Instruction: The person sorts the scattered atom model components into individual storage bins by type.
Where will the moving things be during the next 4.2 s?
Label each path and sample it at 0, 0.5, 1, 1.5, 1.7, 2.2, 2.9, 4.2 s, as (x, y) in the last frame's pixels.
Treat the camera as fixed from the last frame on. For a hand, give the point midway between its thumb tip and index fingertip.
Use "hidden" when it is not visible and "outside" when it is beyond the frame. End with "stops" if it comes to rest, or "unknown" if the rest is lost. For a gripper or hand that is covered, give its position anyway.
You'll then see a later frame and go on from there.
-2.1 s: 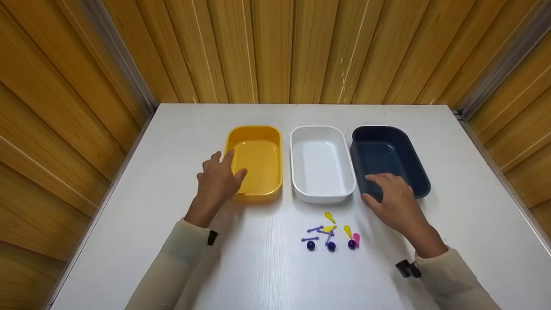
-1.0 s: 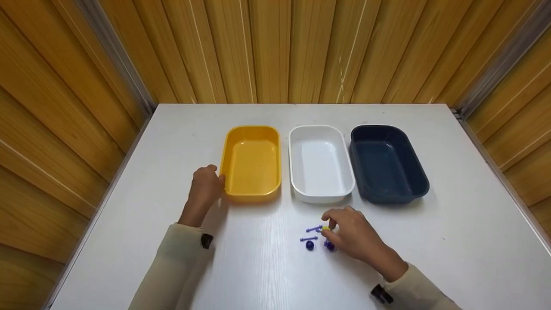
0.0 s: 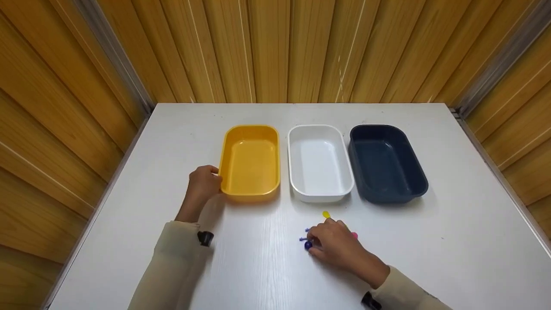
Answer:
dark purple ball: (308, 245) (307, 246) (307, 239) (304, 226) (302, 221) (293, 205) (276, 189) (230, 169)
right hand: (313, 248) (311, 250) (312, 242) (310, 230) (309, 225) (299, 210) (282, 194) (295, 205)

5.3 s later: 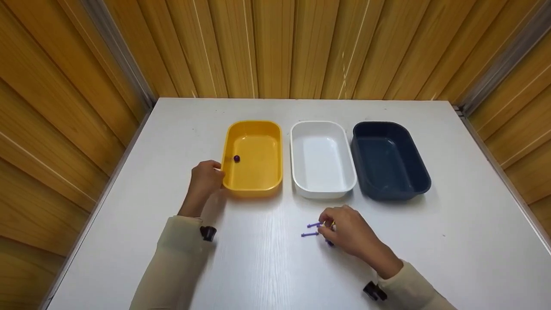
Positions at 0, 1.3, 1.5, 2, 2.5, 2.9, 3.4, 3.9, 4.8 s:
dark purple ball: (330, 243) (331, 242) (331, 242) (328, 236) (314, 220) (305, 208) (290, 195) (275, 183) (237, 176)
right hand: (325, 229) (336, 247) (335, 247) (332, 241) (320, 225) (310, 214) (296, 200) (281, 188) (282, 187)

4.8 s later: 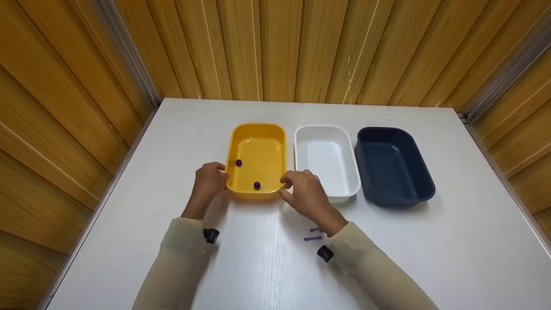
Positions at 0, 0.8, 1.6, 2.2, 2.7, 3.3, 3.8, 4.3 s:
dark purple ball: hidden hidden hidden hidden (354, 245) (350, 239) (334, 231) (311, 215)
right hand: (285, 190) (315, 215) (344, 232) (355, 245) (358, 251) (354, 244) (339, 236) (316, 221)

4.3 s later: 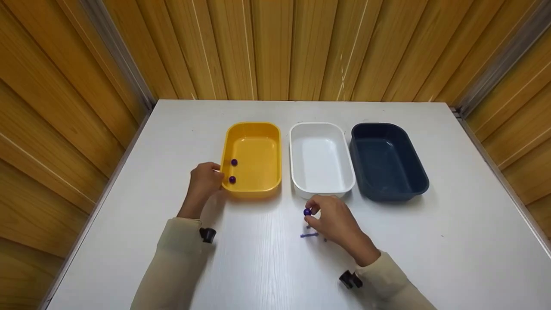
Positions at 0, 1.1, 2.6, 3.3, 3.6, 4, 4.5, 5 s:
dark purple ball: (307, 212) (273, 182) (272, 175) (272, 175) (272, 175) hidden hidden hidden
left hand: (226, 176) (225, 175) (226, 168) (252, 161) (266, 163) (284, 166) (299, 171) (296, 172)
right hand: (312, 217) (277, 187) (308, 199) (341, 214) (351, 225) (358, 235) (360, 237) (363, 236)

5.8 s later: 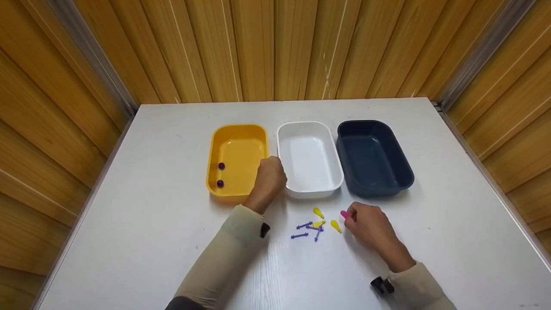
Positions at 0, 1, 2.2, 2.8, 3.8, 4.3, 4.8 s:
pink teardrop-shaped model piece: (345, 214) (335, 177) (322, 185) stops
yellow teardrop-shaped model piece: (335, 226) (335, 226) (335, 226) (335, 226) (336, 222) (334, 221) (332, 203)
right hand: (354, 223) (344, 184) (343, 206) (341, 224) (344, 228) (346, 226) (342, 209)

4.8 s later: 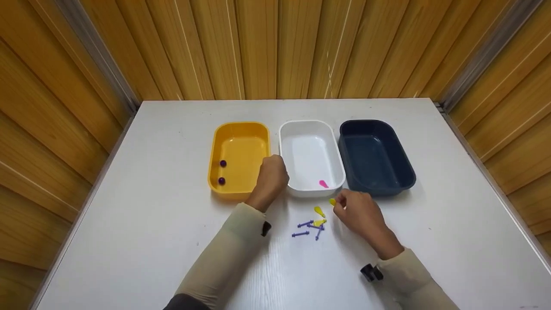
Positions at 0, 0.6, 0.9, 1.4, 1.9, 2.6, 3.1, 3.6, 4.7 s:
yellow teardrop-shaped model piece: (333, 201) (325, 178) (324, 176) (313, 184) stops
right hand: (343, 208) (336, 185) (334, 182) (335, 184) (333, 196) (327, 211) (325, 215) stops

